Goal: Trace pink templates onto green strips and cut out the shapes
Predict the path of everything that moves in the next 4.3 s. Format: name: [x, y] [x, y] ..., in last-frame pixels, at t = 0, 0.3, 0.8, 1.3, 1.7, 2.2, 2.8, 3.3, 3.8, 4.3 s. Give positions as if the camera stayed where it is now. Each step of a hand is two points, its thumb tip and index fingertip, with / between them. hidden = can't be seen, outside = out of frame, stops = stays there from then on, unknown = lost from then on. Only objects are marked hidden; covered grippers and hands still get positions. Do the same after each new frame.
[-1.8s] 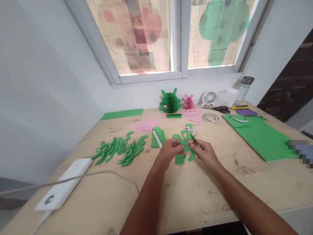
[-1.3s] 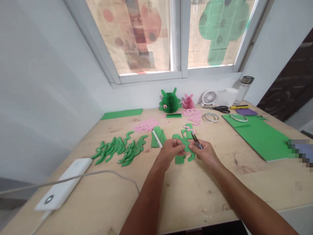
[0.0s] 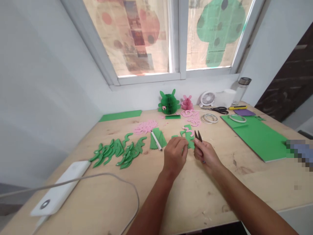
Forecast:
small thread snips: [199, 139] [199, 139] [197, 141] [193, 144] [187, 150] stops
wavy green cutout: [189, 142] [189, 143] [188, 143] [180, 136] stops
left hand: [185, 145]/[190, 147] [185, 146]/[190, 147] [187, 143]/[186, 147] [179, 139]/[178, 141] [177, 137]/[175, 140] [179, 138]/[177, 141] stops
right hand: [194, 139]/[198, 150] [191, 143]/[195, 148] [189, 144]/[191, 148] [193, 140]/[188, 150] [186, 144]/[183, 156] [186, 143]/[183, 154] stops

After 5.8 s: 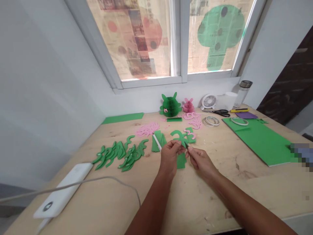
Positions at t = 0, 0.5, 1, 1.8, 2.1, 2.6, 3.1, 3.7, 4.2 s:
small thread snips: [189, 151] [199, 142] [203, 142] [202, 141] [202, 142] [203, 141] [204, 141] [209, 139] [209, 139]
wavy green cutout: [180, 138] [188, 143] [189, 145] [188, 152] [189, 157] [190, 157] [191, 157] [190, 153] [187, 148]
left hand: [182, 141]/[180, 145] [188, 145]/[185, 148] [190, 148]/[187, 152] [190, 148]/[190, 152] [193, 150]/[192, 153] [196, 152]/[192, 156] [195, 152]/[191, 157] [194, 155]/[192, 159] [186, 143]/[185, 150]
right hand: [188, 147]/[187, 157] [192, 145]/[194, 150] [194, 144]/[197, 148] [194, 144]/[195, 148] [193, 146]/[194, 148] [194, 144]/[198, 148] [195, 143]/[198, 147] [200, 140]/[203, 143] [200, 139]/[203, 143]

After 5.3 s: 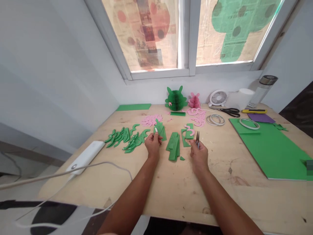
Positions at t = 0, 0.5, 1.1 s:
wavy green cutout: [158, 129] [156, 129] [143, 135]
left hand: [157, 133]/[159, 138] [156, 133]/[157, 138] [146, 137]/[145, 141]

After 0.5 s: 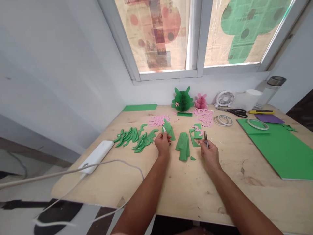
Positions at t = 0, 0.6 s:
wavy green cutout: [167, 128] [154, 134]
left hand: [166, 132]/[168, 137] [157, 136]/[156, 140]

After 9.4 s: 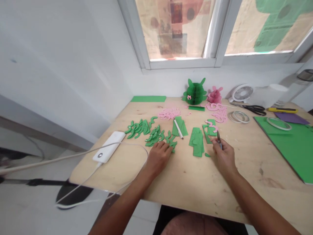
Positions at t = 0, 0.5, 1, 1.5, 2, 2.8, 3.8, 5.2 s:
wavy green cutout: [172, 146] [172, 146] [172, 146] [172, 146] [172, 146] [167, 143] [162, 143] [162, 143]
curved green cutout: [169, 137] [169, 137] [169, 137] [169, 137] [169, 137] [166, 139] [161, 137] [161, 137]
pile of green cutouts: [155, 136] [155, 136] [155, 136] [155, 134] [150, 130] [151, 135] stops
small rounded green scrap: [196, 141] [196, 141] [196, 141] [196, 141] [196, 141] [196, 141] [194, 142] [214, 169]
left hand: [170, 151]/[173, 152] [161, 144]/[160, 145] [158, 148]/[158, 149] [160, 140]/[157, 136] [153, 136]/[152, 133] [165, 148]/[165, 146] [194, 146]/[195, 141] [196, 142]/[197, 137]

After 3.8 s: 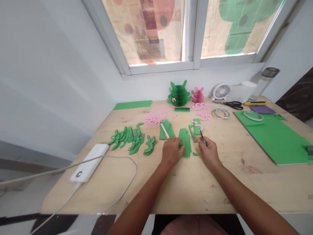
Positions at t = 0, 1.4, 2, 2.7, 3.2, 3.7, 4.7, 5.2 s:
small thread snips: [202, 138] [208, 135] [206, 136] [203, 138] [202, 138] [203, 138] [195, 139] [194, 141]
green rectangular strip: [186, 144] [186, 144] [188, 148] [197, 151] [194, 146] [193, 145] [188, 141] [185, 139]
small rounded green scrap: [181, 143] [202, 167] stops
left hand: [182, 147]/[182, 142] [184, 143]/[185, 138] [188, 140]/[185, 139] [193, 139]/[191, 138] [191, 138]/[188, 143] [193, 141]/[188, 146] [188, 139]/[184, 143] [185, 136]/[180, 141]
right hand: [197, 138]/[196, 141] [202, 136]/[200, 139] [200, 136]/[198, 139] [194, 141]/[197, 142] [195, 140]/[196, 143] [195, 140]/[196, 143] [195, 140]/[194, 151] [195, 140]/[195, 154]

